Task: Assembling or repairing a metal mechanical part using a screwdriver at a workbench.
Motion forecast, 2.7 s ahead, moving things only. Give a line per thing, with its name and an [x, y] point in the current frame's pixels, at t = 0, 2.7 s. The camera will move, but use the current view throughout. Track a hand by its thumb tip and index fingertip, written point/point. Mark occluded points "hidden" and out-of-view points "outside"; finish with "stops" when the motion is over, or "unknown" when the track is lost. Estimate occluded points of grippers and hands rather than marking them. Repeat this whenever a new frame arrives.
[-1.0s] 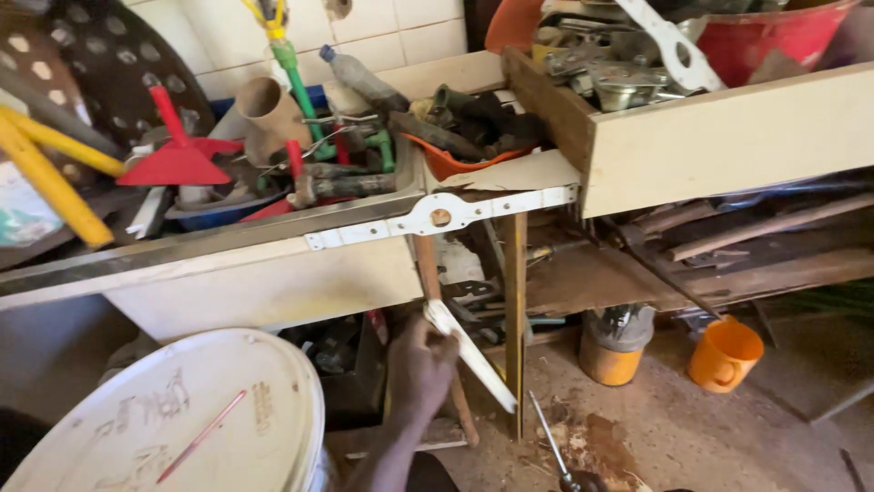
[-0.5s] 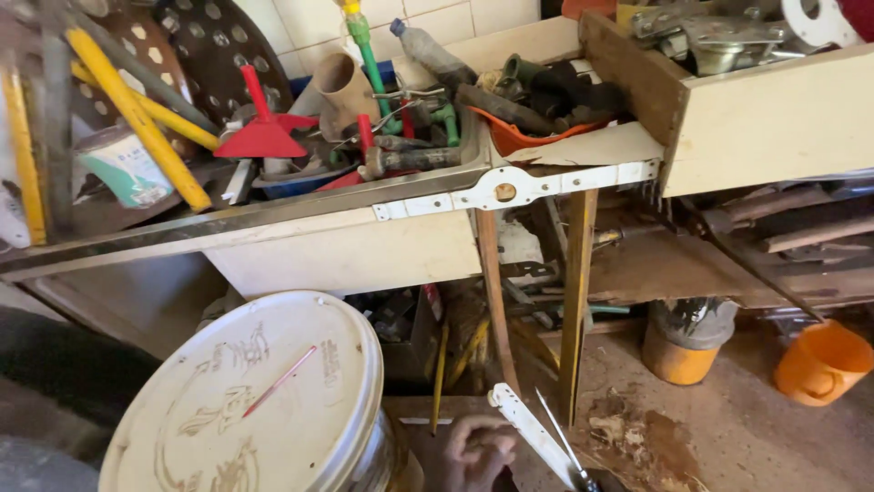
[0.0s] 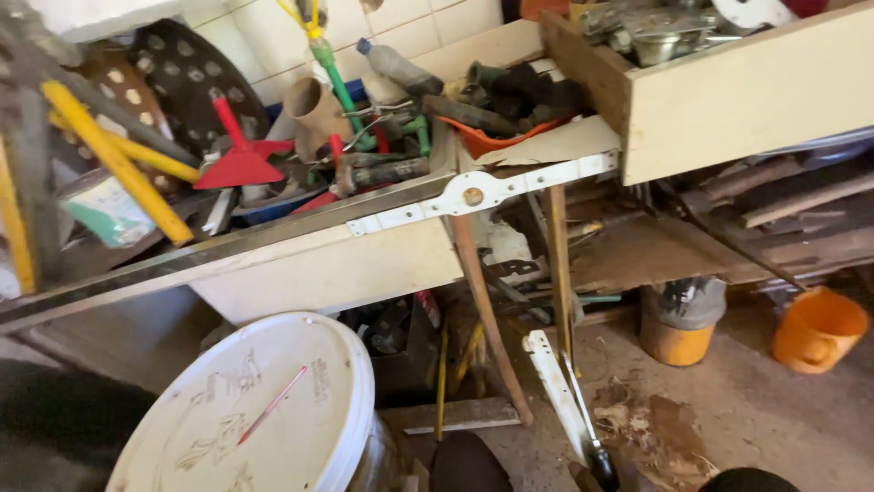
white metal drawer slide rail: [561, 402] [204, 453]
left hand: [401, 453]/[411, 448] [185, 472]/[201, 455]

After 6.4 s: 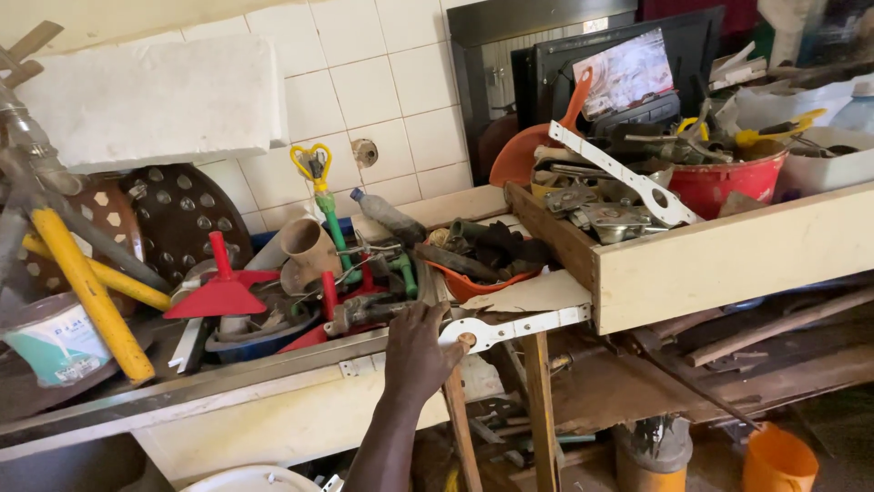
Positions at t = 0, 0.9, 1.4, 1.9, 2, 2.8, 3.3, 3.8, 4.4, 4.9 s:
black-handled screwdriver: hidden hidden [542, 422] [526, 419] [527, 419] [524, 410] [517, 409] [517, 424] [524, 411] [519, 418]
left hand: [465, 348]/[442, 303] [484, 362]/[482, 325] [494, 356]/[481, 336] [492, 353]/[476, 331] stops

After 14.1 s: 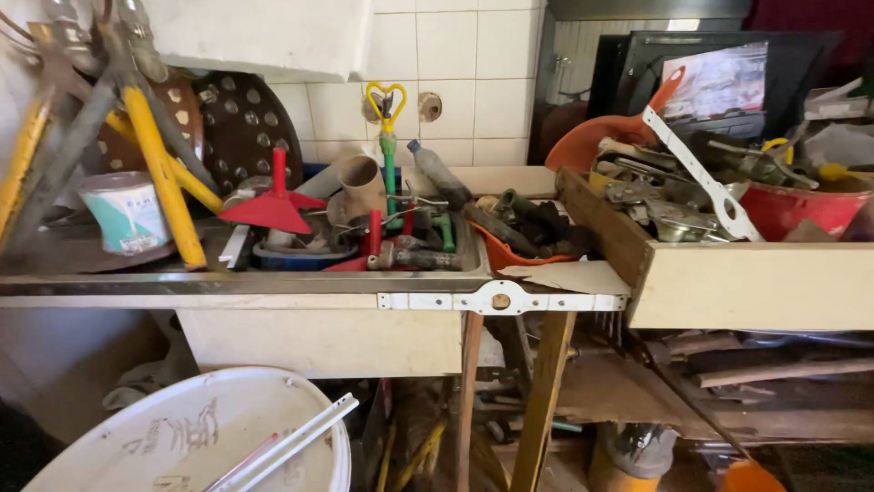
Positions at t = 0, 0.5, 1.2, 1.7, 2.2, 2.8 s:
black-handled screwdriver: hidden [541, 258] [493, 230] [499, 239] [501, 227] [498, 231]

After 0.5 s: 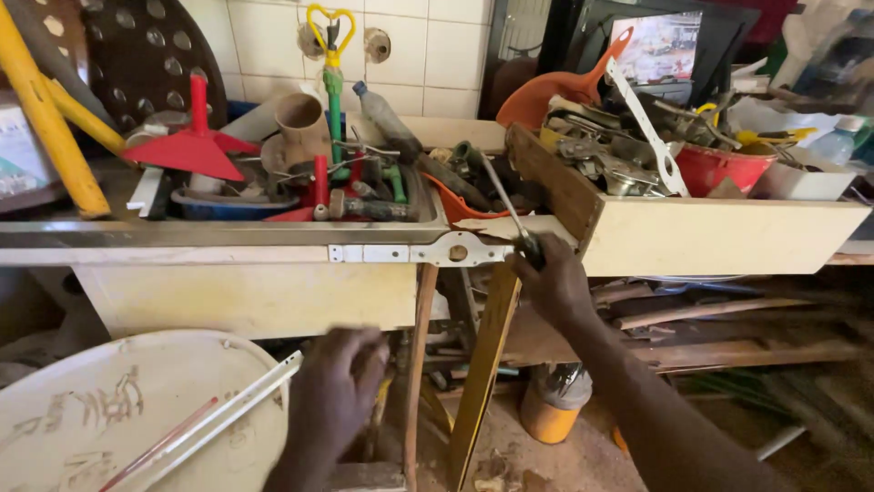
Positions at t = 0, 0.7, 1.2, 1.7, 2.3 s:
black-handled screwdriver: [513, 216] [464, 186] [469, 195] [473, 183] [470, 187]
left hand: [385, 356]/[373, 338] [383, 255]/[363, 212] [384, 257]/[364, 216] [387, 252]/[367, 211] [388, 259]/[370, 221]
right hand: [510, 264]/[528, 256] [470, 235]/[493, 235] [468, 238]/[491, 235] stops

